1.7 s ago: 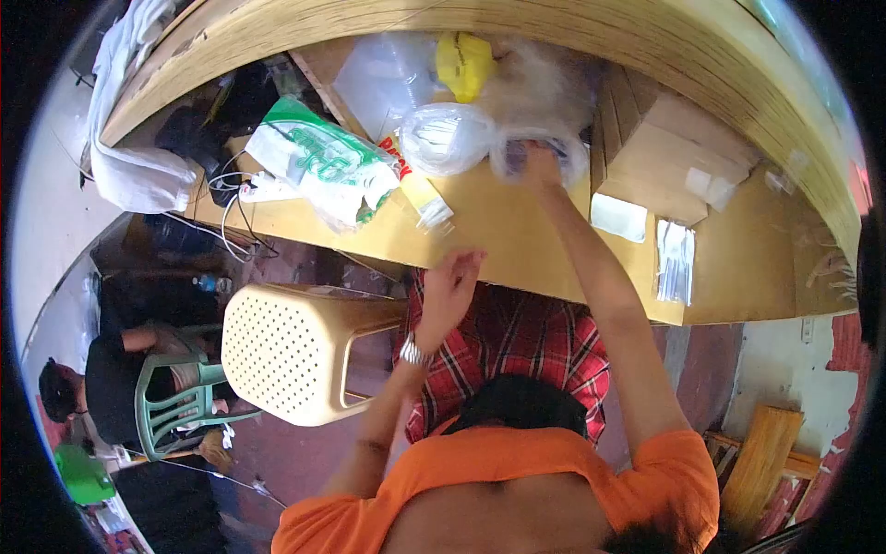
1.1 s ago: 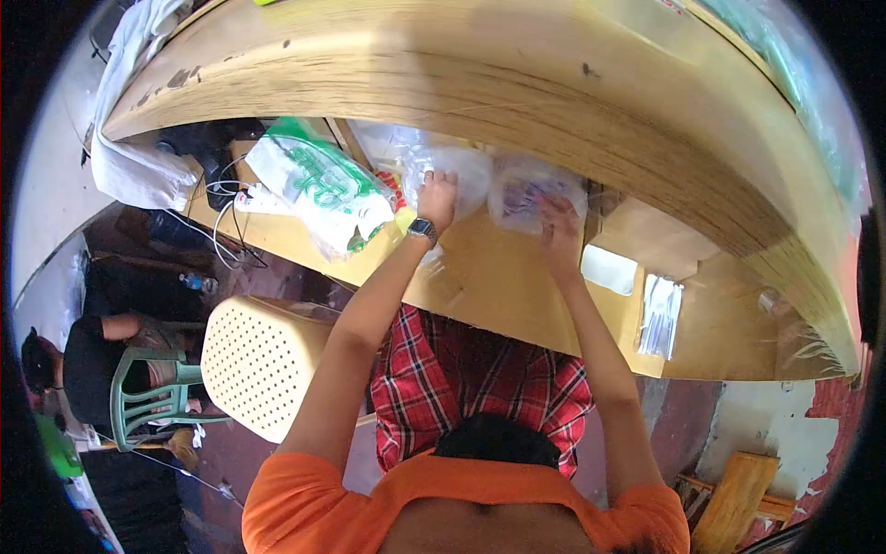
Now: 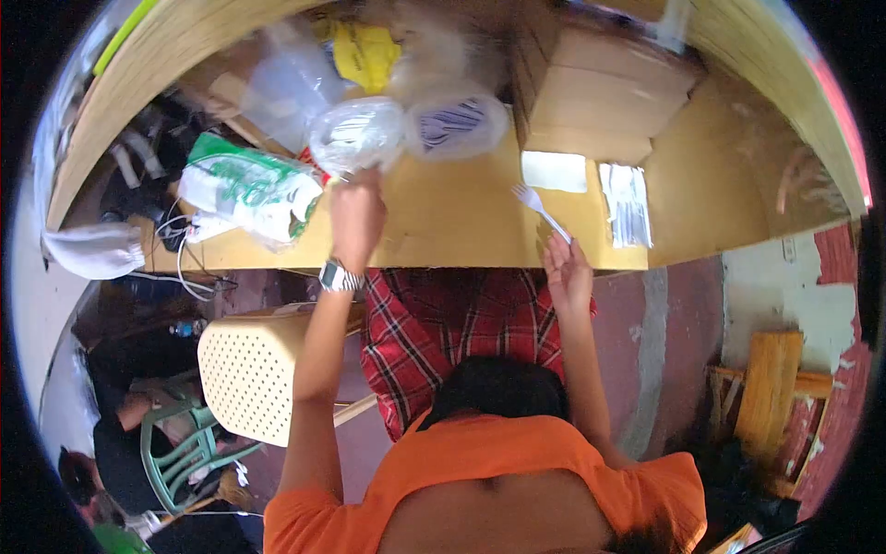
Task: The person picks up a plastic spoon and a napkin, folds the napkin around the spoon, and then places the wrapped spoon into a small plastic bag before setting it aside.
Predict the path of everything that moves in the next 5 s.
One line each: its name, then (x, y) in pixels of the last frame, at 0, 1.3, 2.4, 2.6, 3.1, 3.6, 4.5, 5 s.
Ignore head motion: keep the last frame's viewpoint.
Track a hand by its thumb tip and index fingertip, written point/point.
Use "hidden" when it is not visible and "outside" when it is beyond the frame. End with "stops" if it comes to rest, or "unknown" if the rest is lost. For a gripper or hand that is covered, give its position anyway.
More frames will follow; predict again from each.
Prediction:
white plastic fork: (541, 212) (520, 219) (520, 219) (520, 219) (520, 219) (520, 219) (494, 211) (468, 231)
white plastic spoon: (346, 177) (495, 229) (478, 229) (478, 229) (478, 229) (478, 229) (469, 231) (461, 232)
left hand: (374, 195)/(378, 176) (490, 240)/(494, 215) (598, 263)/(606, 231) (599, 264)/(606, 231) (612, 265)/(619, 232) (605, 296)/(614, 261) (438, 236)/(428, 225) (444, 231)/(435, 228)
right hand: (579, 241)/(566, 232) (614, 237)/(624, 234) (620, 251)/(628, 241) (626, 252)/(638, 242) (637, 247)/(644, 228) (615, 184)/(626, 162) (510, 225)/(500, 209) (486, 242)/(474, 228)

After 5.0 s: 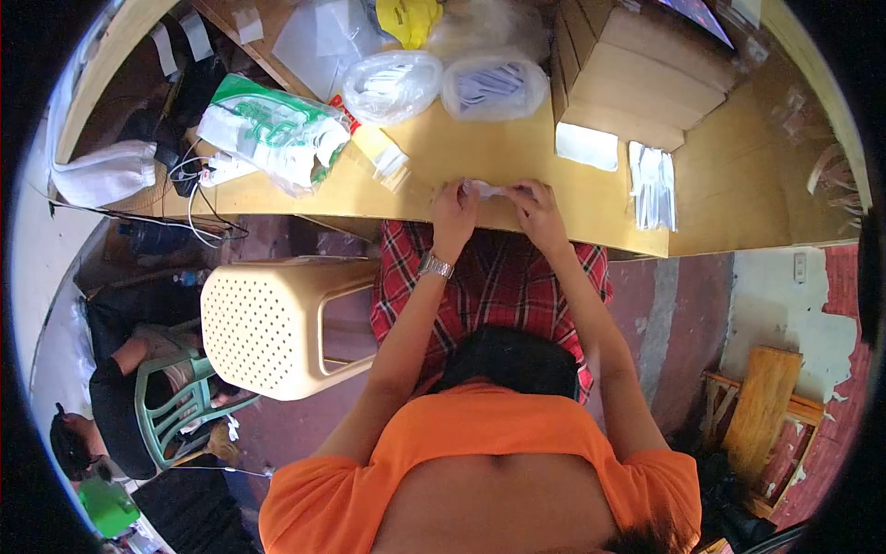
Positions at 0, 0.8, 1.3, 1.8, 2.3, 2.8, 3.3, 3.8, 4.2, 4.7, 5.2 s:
white plastic fork: (500, 191) (501, 192) (498, 198) (565, 197) (574, 153) (581, 141) (586, 141) (564, 148) (562, 147) (563, 145) (623, 158)
white plastic spoon: (491, 193) (492, 192) (491, 198) (561, 194) (570, 151) (579, 138) (585, 140) (563, 147) (560, 146) (562, 143) (622, 158)
left hand: (475, 188)/(465, 184) (478, 198)/(468, 186) (479, 194)/(475, 183) (497, 211)/(483, 189) (468, 222)/(457, 196) (466, 225)/(456, 198) (531, 266)/(529, 247) (549, 323)/(553, 324) (519, 284)/(527, 294) (503, 263)/(508, 264) (517, 261)/(515, 254)
right hand: (516, 205)/(506, 189) (515, 205)/(508, 186) (509, 213)/(507, 197) (550, 204)/(556, 201) (564, 155)/(578, 148) (572, 144)/(580, 146) (564, 148)/(570, 147) (548, 152)/(564, 152) (553, 153)/(568, 152) (557, 151)/(569, 149) (614, 160)/(602, 163)

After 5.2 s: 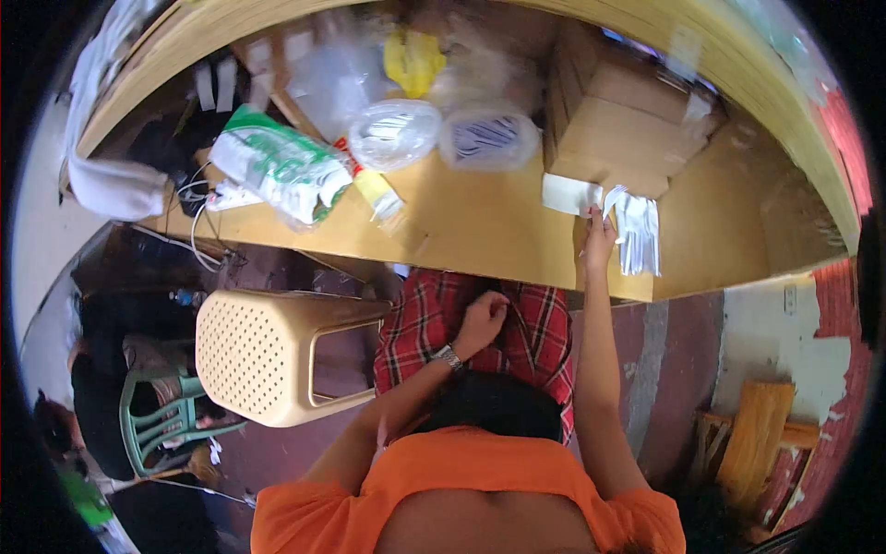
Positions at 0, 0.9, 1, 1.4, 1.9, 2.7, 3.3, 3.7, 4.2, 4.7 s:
white plastic fork: (608, 206) (616, 235) (615, 234) (617, 233) (616, 234) (562, 259) (547, 273) (517, 289) (513, 294) (556, 285)
white plastic spoon: (608, 206) (616, 235) (615, 234) (617, 233) (616, 234) (561, 257) (545, 271) (516, 288) (512, 292) (555, 283)
white paper napkin: (570, 195) (570, 195) (570, 195) (577, 195) (557, 201) (482, 233) (492, 229) (494, 242) (494, 242) (495, 234)
left hand: (504, 306)/(502, 300) (569, 213)/(573, 203) (568, 212)/(570, 204) (562, 204)/(565, 202) (532, 190)/(532, 175) (514, 249)/(515, 219) (509, 246)/(505, 240) (519, 264)/(526, 262) (518, 276)/(522, 272) (489, 253)/(486, 248)
right hand: (599, 209)/(588, 212) (606, 236)/(595, 242) (606, 235)/(596, 243) (607, 235)/(596, 241) (611, 237)/(600, 240) (567, 268)/(554, 271) (556, 284)/(553, 276) (530, 304)/(524, 296) (525, 315)/(520, 320) (564, 306)/(554, 314)

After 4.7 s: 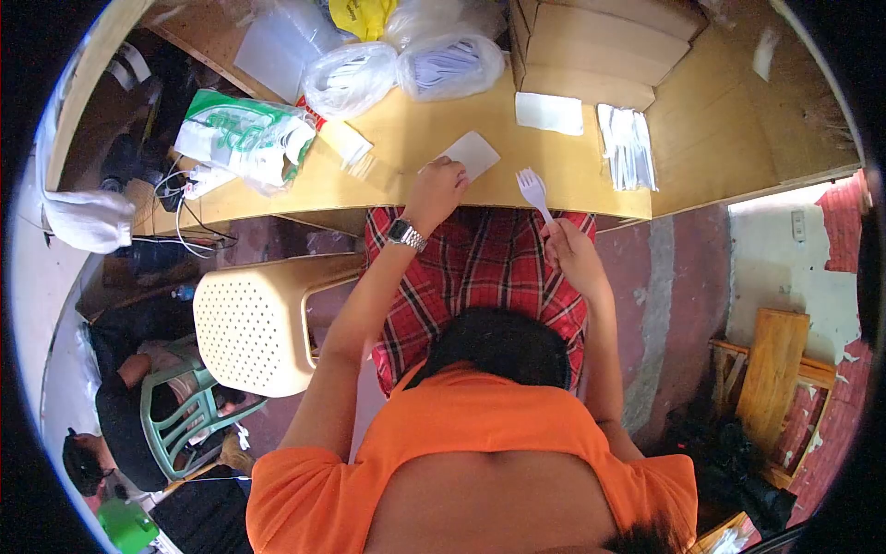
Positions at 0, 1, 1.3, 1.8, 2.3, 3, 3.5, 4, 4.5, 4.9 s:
white plastic fork: (541, 204) (527, 209) (524, 210) (518, 217) stops
white plastic spoon: (540, 202) (526, 208) (522, 209) (517, 216) stops
right hand: (552, 226)/(543, 236) (540, 226)/(532, 240) (538, 227)/(530, 243) (531, 231)/(522, 245) stops

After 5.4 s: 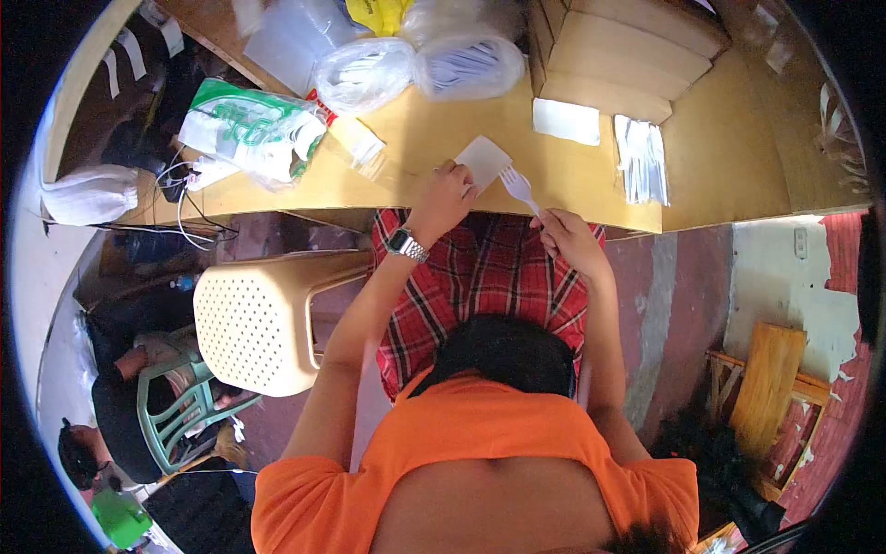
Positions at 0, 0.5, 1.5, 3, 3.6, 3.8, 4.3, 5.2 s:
white plastic fork: (530, 202) (533, 214) (518, 185) (505, 186) (492, 182) (490, 179) (473, 175) (501, 182)
white plastic spoon: (529, 201) (532, 212) (517, 185) (504, 187) (492, 185) (490, 182) (473, 178) (501, 185)
white paper napkin: (478, 165) (480, 164) (485, 184) (470, 202) (456, 201) (455, 200) (438, 188) (460, 207)
left hand: (476, 187)/(466, 182) (477, 187)/(468, 182) (487, 184)/(483, 176) (479, 170)/(480, 169) (457, 169)/(460, 171) (452, 166)/(456, 168) (443, 157)/(438, 152) (468, 181)/(469, 167)
right hand: (542, 212)/(535, 230) (544, 225)/(536, 240) (526, 186)/(526, 199) (512, 189)/(516, 189) (585, 19)/outside outside (492, 178)/(494, 148) (512, 189)/(518, 181)

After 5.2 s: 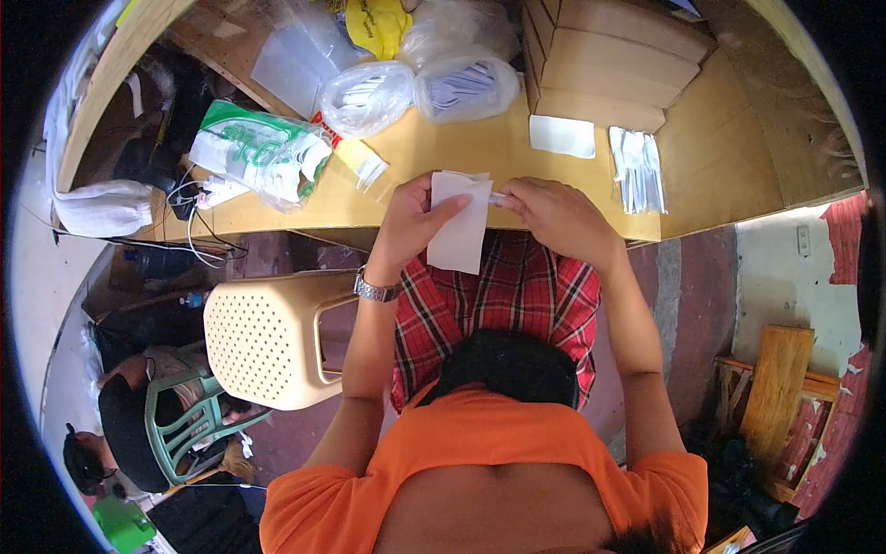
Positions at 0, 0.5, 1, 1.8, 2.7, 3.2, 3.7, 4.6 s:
white plastic fork: (497, 198) (504, 199) (511, 201) (509, 167) (510, 163) (512, 177) (593, 179) (586, 183)
white plastic spoon: (497, 201) (504, 202) (511, 204) (509, 172) (521, 169) (516, 181) (594, 184) (586, 187)
white paper napkin: (458, 223) (465, 232) (469, 229) (475, 217) (481, 223) (478, 217) (485, 189) (480, 176)
left hand: (465, 198)/(466, 185) (470, 202)/(473, 190) (479, 202)/(478, 179) (466, 185)/(472, 170) (465, 186)/(472, 176) (473, 195)/(478, 177) (482, 197)/(493, 173) (476, 182)/(483, 178)
right hand: (507, 204)/(513, 197) (511, 206)/(509, 189) (494, 210)/(501, 171) (511, 210)/(493, 203) (510, 222)/(484, 213) (507, 221)/(484, 211) (512, 185)/(500, 164) (494, 171)/(508, 161)

